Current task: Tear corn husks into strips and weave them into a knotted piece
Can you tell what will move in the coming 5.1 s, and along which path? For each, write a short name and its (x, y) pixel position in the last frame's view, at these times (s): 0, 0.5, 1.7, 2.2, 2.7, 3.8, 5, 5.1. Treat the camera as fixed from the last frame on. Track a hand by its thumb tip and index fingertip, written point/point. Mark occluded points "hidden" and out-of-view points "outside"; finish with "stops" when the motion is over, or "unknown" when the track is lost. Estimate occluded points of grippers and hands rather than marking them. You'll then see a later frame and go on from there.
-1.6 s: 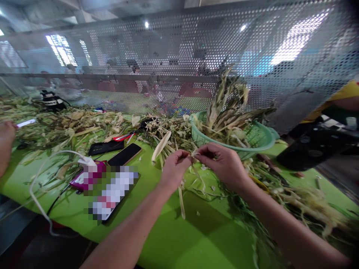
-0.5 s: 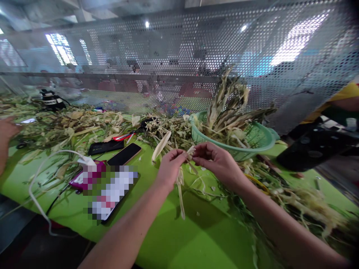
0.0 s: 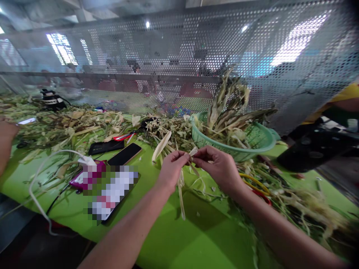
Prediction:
knotted corn husk strip piece: (190, 156) (190, 158) (189, 159) (181, 154) (195, 165) (187, 158) (194, 164) (197, 167)
left hand: (191, 156)/(190, 158) (190, 155)/(190, 159) (191, 156)/(189, 156) (181, 149)/(181, 150) (196, 162)/(194, 162) (189, 154)/(186, 157) (196, 165)/(194, 166) (200, 170)/(197, 170)
right hand: (192, 158)/(194, 157) (191, 159)/(194, 158) (209, 185)/(207, 187) (197, 187)/(195, 188) (205, 162)/(204, 158) (216, 154)/(210, 145) (204, 165)/(201, 168) (203, 163)/(202, 167)

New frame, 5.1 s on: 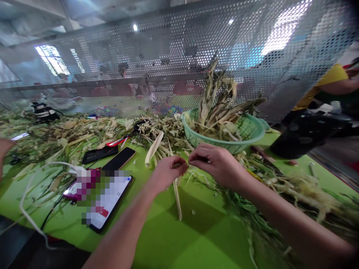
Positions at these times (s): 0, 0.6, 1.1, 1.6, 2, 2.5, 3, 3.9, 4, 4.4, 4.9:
knotted corn husk strip piece: (187, 165) (181, 158) (188, 163) (180, 158) (187, 164) (180, 161) (182, 157) (187, 155) (185, 156) (185, 158) (186, 169)
left hand: (190, 168)/(188, 168) (181, 153)/(178, 155) (191, 168)/(191, 168) (181, 156)/(179, 158) (190, 167)/(189, 167) (183, 161)/(182, 163) (181, 154)/(179, 157) (187, 161)/(190, 152) (179, 157)/(184, 154) (184, 157)/(185, 160) (185, 162)/(185, 163)
right hand: (191, 161)/(191, 164) (189, 161)/(184, 162) (191, 158)/(191, 160) (188, 163)/(183, 164) (190, 157)/(191, 159) (191, 165)/(185, 169) (186, 159)/(188, 163) (190, 156)/(188, 157) (190, 155)/(189, 158) (185, 159)/(187, 164) (189, 163)/(192, 167)

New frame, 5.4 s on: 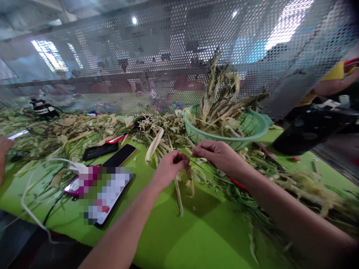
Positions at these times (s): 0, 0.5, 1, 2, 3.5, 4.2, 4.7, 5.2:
knotted corn husk strip piece: (189, 167) (189, 166) (188, 166) (187, 165) (187, 164) (189, 162) stops
left hand: (189, 161)/(188, 161) (189, 160)/(185, 159) (187, 162)/(184, 159) (181, 158)/(186, 159) (181, 159)/(186, 159) (185, 159)/(186, 158) (182, 158)/(182, 158) (187, 155)/(185, 157)
right hand: (193, 150)/(193, 157) (193, 157)/(193, 159) (189, 162)/(190, 164) (187, 162)/(185, 157) (188, 157)/(190, 157) (191, 155)/(194, 158) (199, 151)/(202, 152) (196, 150)/(198, 151)

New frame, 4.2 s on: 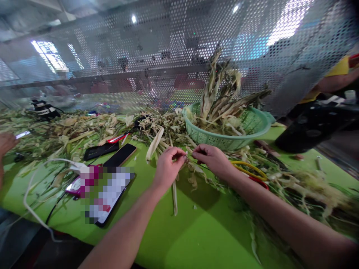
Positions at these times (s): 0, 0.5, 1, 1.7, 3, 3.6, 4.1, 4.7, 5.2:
right hand: (191, 154)/(194, 157) (199, 149)/(203, 150) (196, 148)/(199, 150) (193, 150)/(196, 152) (189, 155)/(186, 153) (191, 155)/(190, 156) (190, 155)/(188, 156) stops

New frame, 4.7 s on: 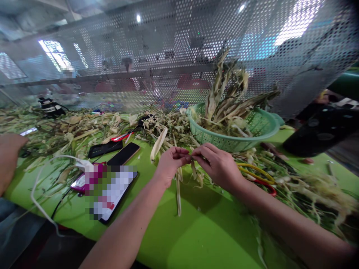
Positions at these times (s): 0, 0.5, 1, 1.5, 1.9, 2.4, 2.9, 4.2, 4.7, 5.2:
knotted corn husk strip piece: (192, 161) (190, 161) (187, 159) (187, 160) (188, 160) (192, 156) (190, 160) (191, 154) (190, 155) (189, 155)
left hand: (195, 159)/(188, 153) (189, 157)/(187, 152) (179, 159)/(182, 156) (178, 157)/(180, 161) (182, 158)/(186, 157) (193, 158)/(190, 153) (191, 160)/(188, 158) (194, 157)/(192, 152) (190, 159)/(192, 154) (191, 153)/(189, 156)
right hand: (196, 155)/(193, 156) (195, 156)/(191, 156) (199, 154)/(193, 155) (198, 154)/(195, 157) (189, 163)/(192, 161) (194, 155)/(193, 155) (193, 157)/(193, 157) (194, 153)/(194, 153) (192, 156)/(194, 156) (192, 159)/(192, 159)

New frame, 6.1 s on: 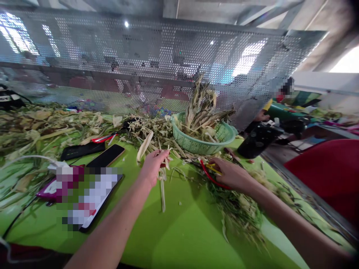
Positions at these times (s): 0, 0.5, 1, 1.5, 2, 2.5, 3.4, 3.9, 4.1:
scissors with red and yellow handles: (206, 167) (215, 161) (203, 158) (197, 160) (199, 159) (198, 159) (195, 162) (194, 163) (201, 159)
right hand: (220, 176)/(210, 164) (217, 172)/(212, 159) (212, 165)/(206, 154) (205, 168)/(199, 157) (207, 166)/(201, 156) (206, 167)/(200, 156) (203, 168)/(197, 158) (202, 170)/(196, 160) (202, 166)/(202, 156)

